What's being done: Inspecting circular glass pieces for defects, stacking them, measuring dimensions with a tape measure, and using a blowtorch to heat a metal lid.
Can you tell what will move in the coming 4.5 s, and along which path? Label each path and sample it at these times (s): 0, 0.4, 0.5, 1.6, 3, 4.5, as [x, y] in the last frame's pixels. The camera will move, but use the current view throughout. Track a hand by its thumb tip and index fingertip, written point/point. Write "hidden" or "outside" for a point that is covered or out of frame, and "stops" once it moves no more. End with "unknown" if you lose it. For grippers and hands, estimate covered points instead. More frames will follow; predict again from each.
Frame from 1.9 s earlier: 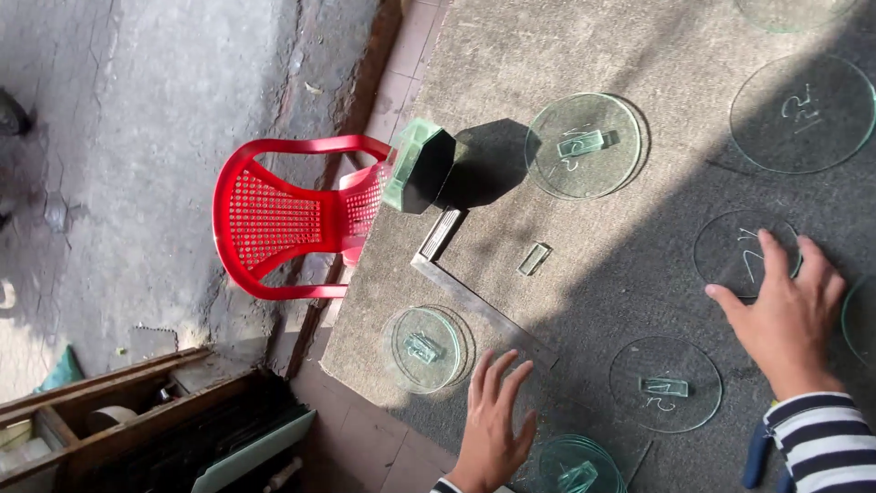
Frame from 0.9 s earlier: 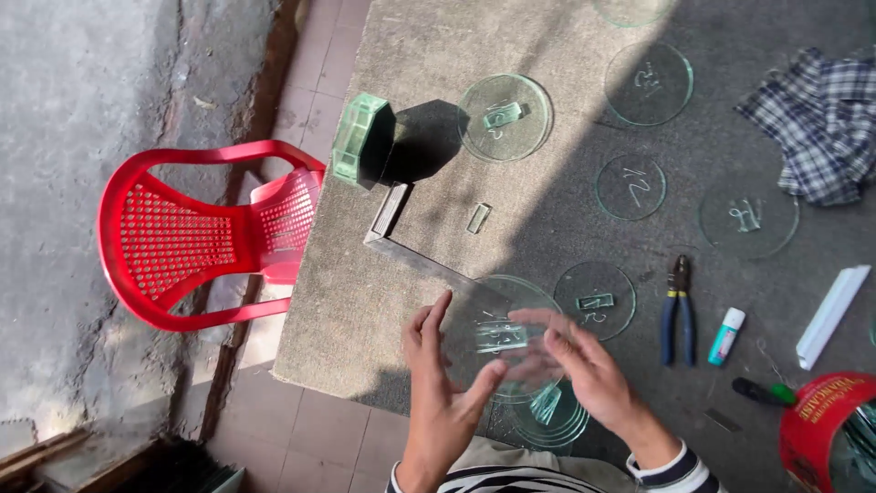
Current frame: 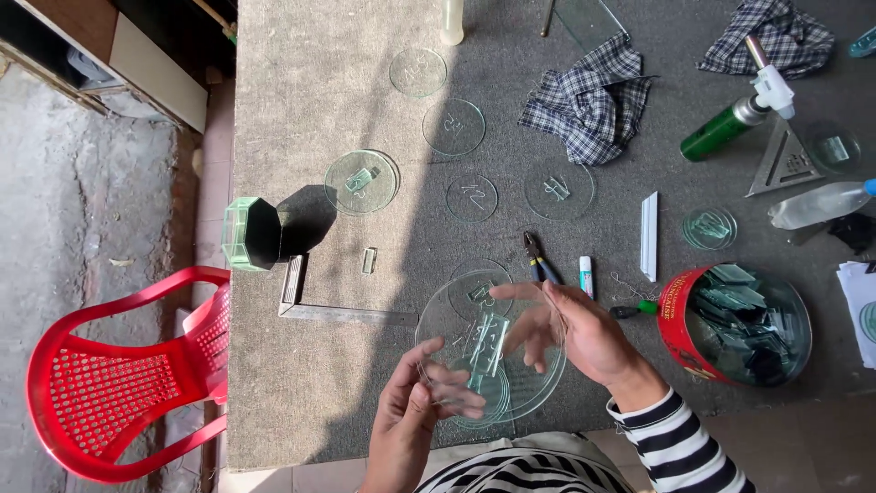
stack of round glass discs with small glass block: [490, 345] [512, 357] [519, 359] [525, 357] [497, 363] [517, 363]
left hand: [426, 385]/[442, 342] [434, 385]/[460, 340] [440, 384]/[464, 339] [442, 382]/[465, 343] [424, 360]/[450, 378] [447, 363]/[464, 367]
right hand: [548, 285]/[493, 297] [568, 290]/[507, 301] [573, 291]/[511, 301] [568, 301]/[511, 310] [528, 325]/[501, 350] [563, 317]/[526, 329]

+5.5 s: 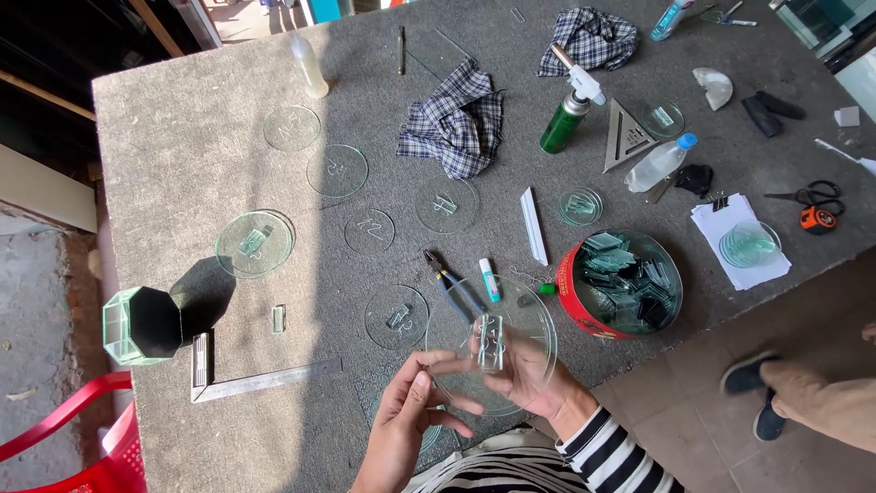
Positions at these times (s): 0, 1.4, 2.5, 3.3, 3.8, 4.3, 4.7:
stack of round glass discs with small glass block: [490, 344] [426, 359] [410, 369] [421, 369] [433, 374] stops
left hand: [428, 374]/[458, 359] [384, 380]/[397, 350] [369, 380]/[380, 357] [389, 388]/[391, 362] [400, 386]/[404, 365] stops
right hand: [497, 332]/[473, 331] [462, 336]/[447, 345] [477, 318]/[448, 327] [447, 348]/[416, 341] [443, 356]/[417, 348] stops

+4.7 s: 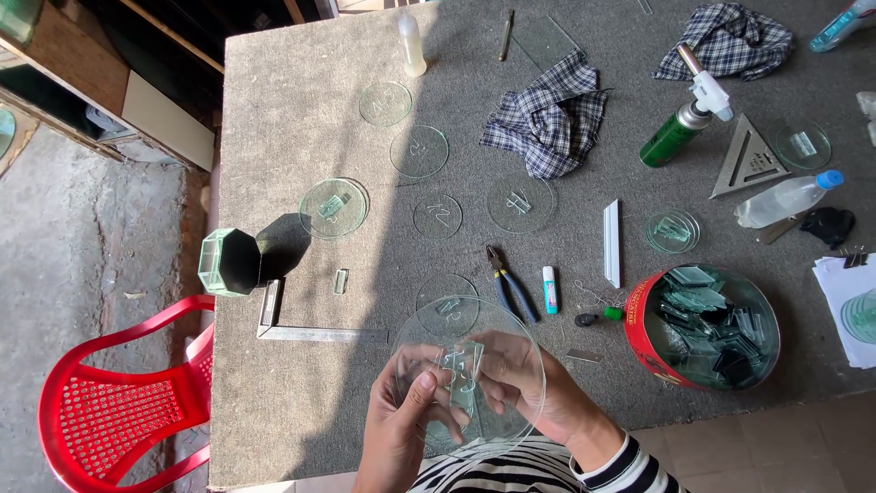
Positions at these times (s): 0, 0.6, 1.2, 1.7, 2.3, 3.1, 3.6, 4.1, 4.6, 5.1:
stack of round glass discs with small glass block: [468, 375] [467, 372] [461, 364] [460, 367] [458, 374] [443, 346] [357, 134] [337, 39] [315, 70] [393, 250]
left hand: [434, 375]/[443, 357] [433, 374]/[441, 356] [395, 354]/[440, 347] [375, 348]/[440, 347] [391, 361]/[436, 362] [378, 327]/[415, 334] [189, 174]/[273, 70] [89, 102]/outside [74, 162]/[209, 28] [244, 298]/[304, 205]
right hand: [482, 361]/[461, 351] [481, 362]/[460, 348] [516, 330]/[482, 342] [519, 333]/[490, 339] [513, 346]/[483, 353] [497, 316]/[468, 313] [468, 95]/[421, 103] [484, 19]/[475, 42] [472, 33]/[472, 64] [488, 238]/[465, 188]

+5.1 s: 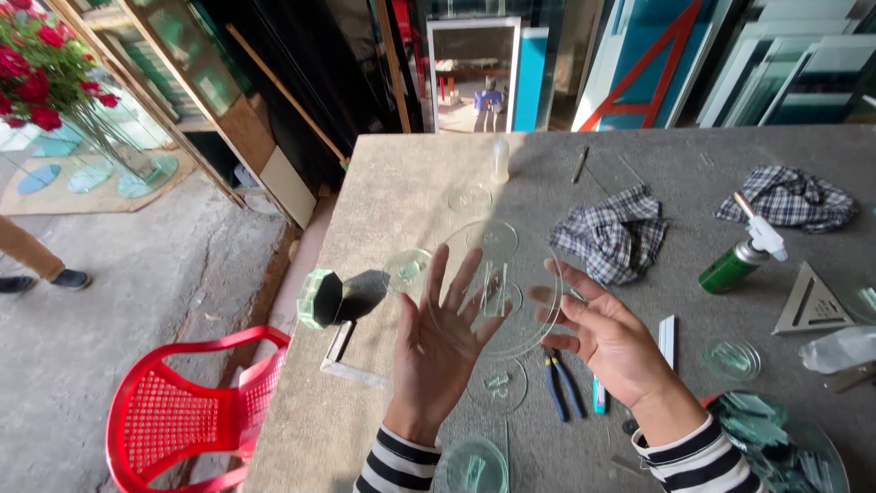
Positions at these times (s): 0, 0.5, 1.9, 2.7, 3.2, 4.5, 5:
stack of round glass discs with small glass block: [493, 290] [436, 445] [368, 465] [369, 465] [365, 466] [720, 458] [753, 477]
left hand: [404, 290]/[447, 244] [397, 455]/[390, 430] [331, 492]/[331, 483] [328, 485]/[331, 479] [334, 466]/[331, 458] [720, 448]/[681, 418] [740, 447]/[712, 428]
right hand: [562, 300]/[548, 263] [472, 432]/[468, 423] [403, 462]/[407, 455] [407, 458]/[405, 455] [395, 461]/[399, 455] outside/[766, 479] [810, 489]/[751, 460]

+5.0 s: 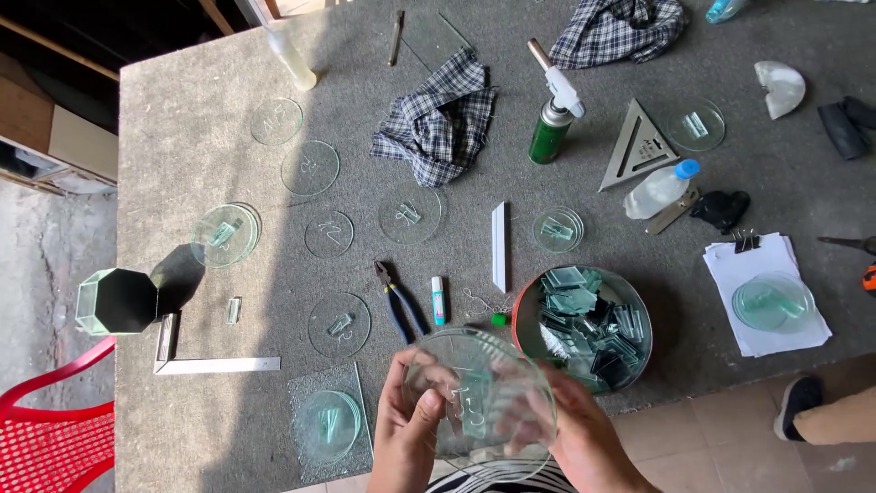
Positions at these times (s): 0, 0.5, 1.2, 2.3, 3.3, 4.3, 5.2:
stack of round glass discs with small glass block: [479, 400] [479, 422] [437, 420] [429, 405] [393, 406] [433, 399] outside
blowtorch with green gas canister: [554, 116] [554, 116] [554, 116] [559, 119] [468, 372] outside outside
left hand: [436, 392]/[432, 368] [445, 402]/[434, 350] [421, 473]/[406, 340] [449, 424]/[408, 370] [444, 359]/[456, 345] [464, 431]/[420, 365] outside
right hand: [529, 395]/[498, 371] [486, 420]/[474, 384] [447, 412]/[441, 388] [563, 105]/[579, 108] [485, 379]/[497, 367] outside outside

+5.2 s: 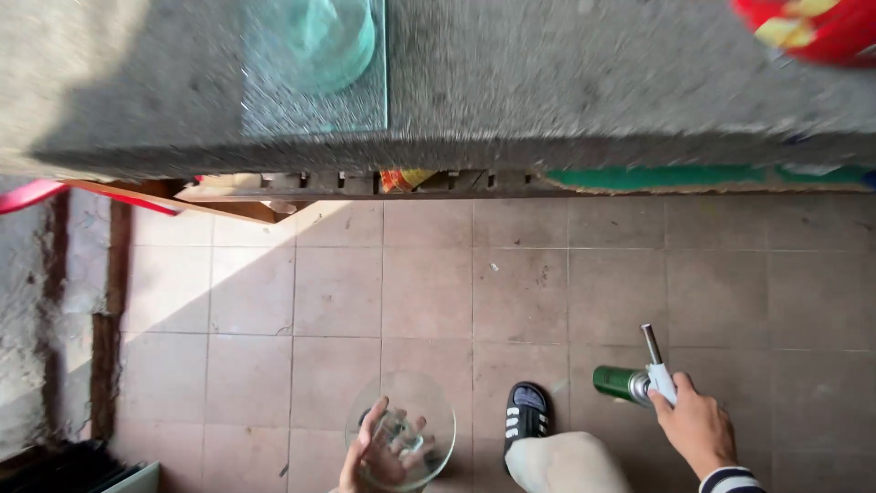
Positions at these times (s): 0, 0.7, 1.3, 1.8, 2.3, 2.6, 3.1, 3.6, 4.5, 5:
stack of round glass discs with small glass block: [400, 430] [402, 294] [402, 290] stops
blowtorch with green gas canister: [638, 383] [594, 289] [584, 289] [578, 290] [573, 288] [574, 288] [562, 290] stops
red round metal biscuit tin lid: hidden [378, 138] [378, 138] [378, 138] [378, 138] [378, 138] [378, 138] [378, 138] [420, 224] [397, 216]
left hand: [363, 432]/[385, 398] [388, 297]/[390, 288] [388, 290]/[390, 283] [390, 291]/[383, 295] [391, 295]/[384, 303] [386, 292]/[374, 298] [369, 257]/[349, 256] [364, 264]/[327, 256] [366, 264]/[336, 250] [376, 234]/[371, 225]
right hand: [652, 390]/[674, 394] [588, 300]/[601, 298] [575, 303]/[590, 297] [570, 306]/[582, 302] [570, 307]/[583, 299] [570, 305]/[584, 298] [533, 281]/[540, 260] [400, 201]/[396, 179] [432, 224]/[448, 200] [425, 237]/[437, 220]

